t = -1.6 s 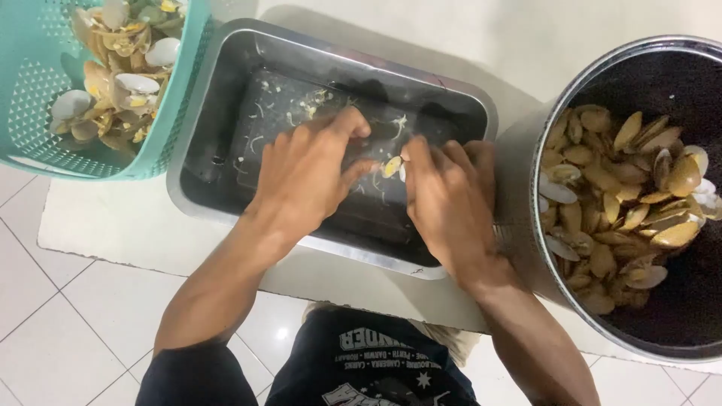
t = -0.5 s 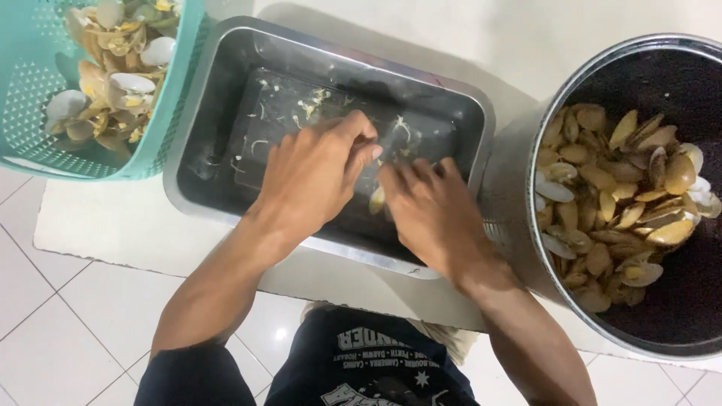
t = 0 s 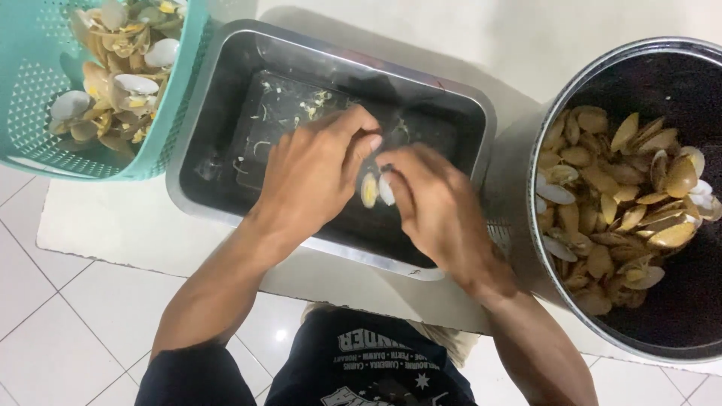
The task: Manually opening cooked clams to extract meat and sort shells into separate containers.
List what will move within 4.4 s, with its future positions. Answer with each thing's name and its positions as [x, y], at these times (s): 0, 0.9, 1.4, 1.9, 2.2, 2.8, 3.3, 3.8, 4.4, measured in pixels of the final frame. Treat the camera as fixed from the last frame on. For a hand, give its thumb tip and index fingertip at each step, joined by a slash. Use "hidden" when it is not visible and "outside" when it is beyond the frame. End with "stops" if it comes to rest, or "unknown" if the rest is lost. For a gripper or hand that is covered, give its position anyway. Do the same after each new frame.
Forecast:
open clam with yellow meat: [377, 189] [405, 149] [393, 163] [402, 146] [408, 145] [411, 148] [406, 145] [398, 163] [389, 170]
left hand: [373, 138]/[374, 136] [407, 155]/[406, 140] [401, 147]/[402, 153] [396, 138]/[398, 121] [407, 149]/[408, 129] [410, 151]/[409, 139] [405, 143]/[406, 128] [400, 146]/[394, 142] [399, 147]/[399, 147]
right hand: [386, 174]/[374, 167] [412, 151]/[411, 151] [410, 155]/[405, 153] [400, 164]/[400, 155] [434, 146]/[426, 154] [422, 154]/[422, 158] [447, 158]/[422, 154] [415, 154]/[419, 152] [409, 162]/[406, 161]

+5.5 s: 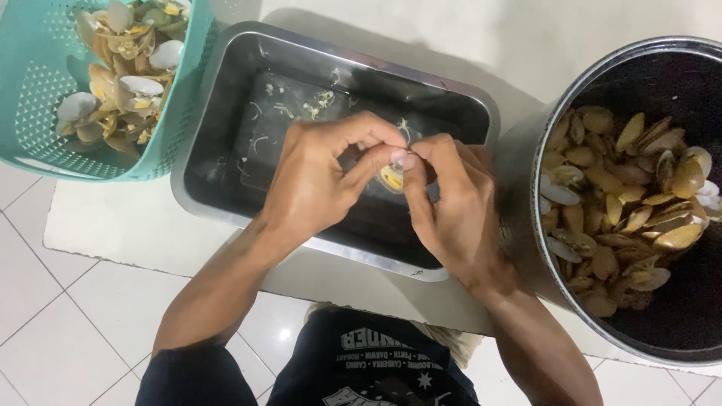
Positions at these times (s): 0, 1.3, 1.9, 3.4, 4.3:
right hand: [411, 159]/[414, 168] [430, 170]/[411, 159] [419, 166]/[412, 162] [429, 177]/[406, 170] [425, 153]/[418, 142]

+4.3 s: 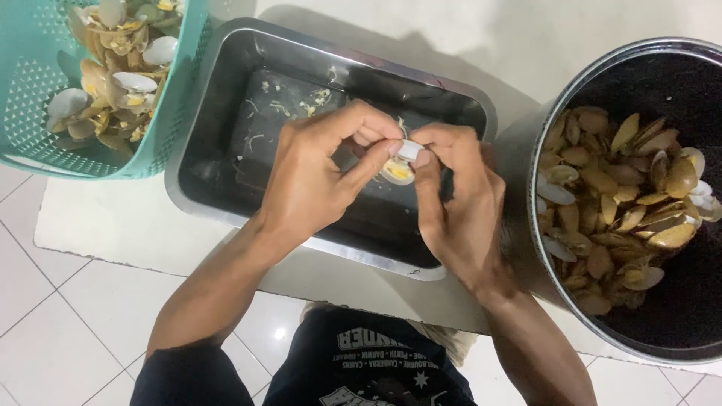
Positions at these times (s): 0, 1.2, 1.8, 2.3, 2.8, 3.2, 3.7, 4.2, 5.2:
open clam with yellow meat: [402, 162] [403, 172] [403, 171] [403, 169] [405, 169] [403, 172] [405, 161] [404, 151] [416, 157]
left hand: [399, 143]/[397, 141] [399, 154]/[391, 158] [397, 153]/[392, 160] [393, 156]/[406, 153] [396, 154]/[396, 154] [399, 159]/[403, 157] [399, 156]/[400, 155] [404, 158]/[404, 142] [404, 157]/[410, 150]
right hand: [423, 152]/[416, 141] [425, 156]/[415, 158] [426, 159]/[413, 157] [425, 157]/[418, 155] [429, 157]/[417, 153] [426, 156]/[417, 152] [430, 155]/[423, 145] [434, 153]/[433, 143] [414, 158]/[419, 148]

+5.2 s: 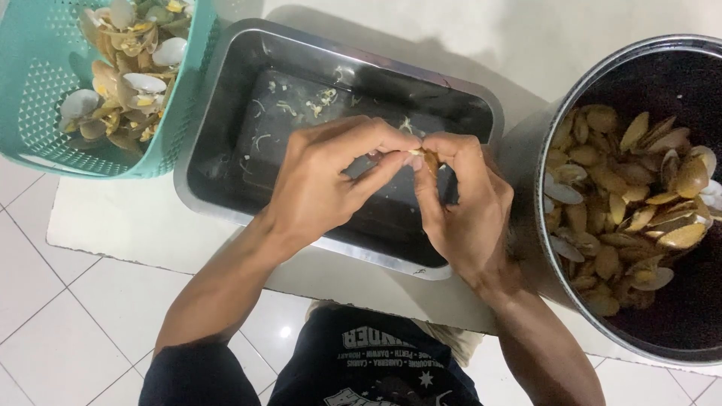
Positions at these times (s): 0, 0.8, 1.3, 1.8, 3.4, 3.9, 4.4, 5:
open clam with yellow meat: [422, 157] [412, 150] [415, 151] [339, 112] [127, 43] stops
left hand: [411, 156]/[417, 149] [404, 148]/[400, 141] [404, 146]/[401, 142] [324, 97]/[328, 99] outside unknown
right hand: [420, 158]/[425, 147] [424, 155]/[428, 142] [432, 157]/[427, 152] [392, 179]/[392, 165] [401, 186]/[408, 173] [452, 152]/[456, 146] [435, 183]/[441, 177] [397, 191]/[406, 185]

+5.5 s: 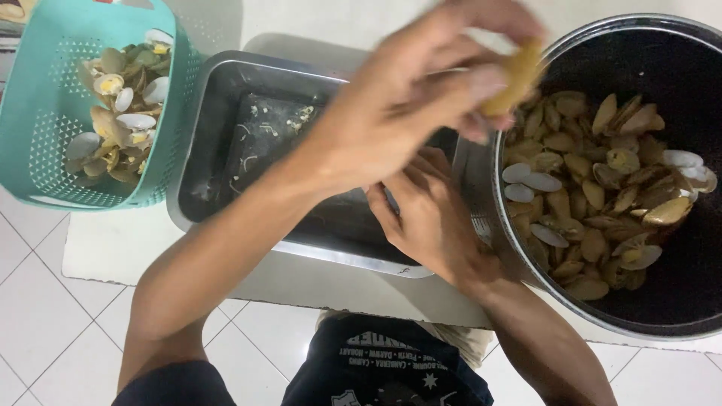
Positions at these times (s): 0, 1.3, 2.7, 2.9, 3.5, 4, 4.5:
tan clam with white interior: [513, 79] [375, 147] [358, 180] [362, 197] [364, 198] [366, 199] [367, 147]
left hand: [497, 80]/[528, 38] [364, 152]/[381, 133] [333, 183]/[353, 157] [338, 194]/[356, 185] [353, 195]/[355, 187] [346, 196]/[348, 198] [368, 152]/[368, 141]
right hand: [371, 180]/[377, 182] [395, 156]/[397, 145] [379, 165]/[375, 161] [379, 165]/[373, 161] [382, 164]/[375, 165] [386, 167]/[376, 165] [384, 159]/[378, 153]

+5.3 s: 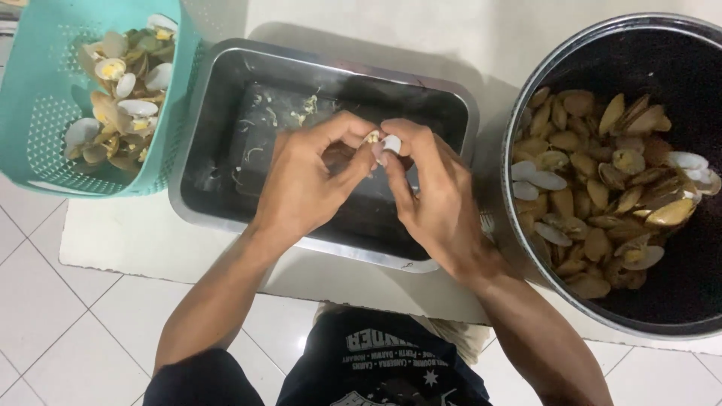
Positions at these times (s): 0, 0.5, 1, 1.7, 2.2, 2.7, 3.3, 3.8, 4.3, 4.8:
tan clam with white interior: [382, 142] [382, 158] [381, 158] [365, 171] [374, 190] [354, 135] [370, 146] stops
left hand: [377, 147]/[383, 142] [382, 153]/[387, 156] [376, 157]/[381, 157] [359, 168]/[364, 162] [350, 197]/[360, 190] [352, 136]/[351, 121] [370, 145]/[374, 135] [376, 145]/[375, 140] stops
right hand: [386, 151]/[384, 130] [395, 146]/[388, 140] [408, 143]/[399, 143] [391, 183]/[399, 178] [394, 185]/[399, 184] [395, 177]/[387, 166] [388, 157]/[384, 157] [386, 153]/[383, 157] [389, 154]/[387, 162] [395, 153]/[387, 162]

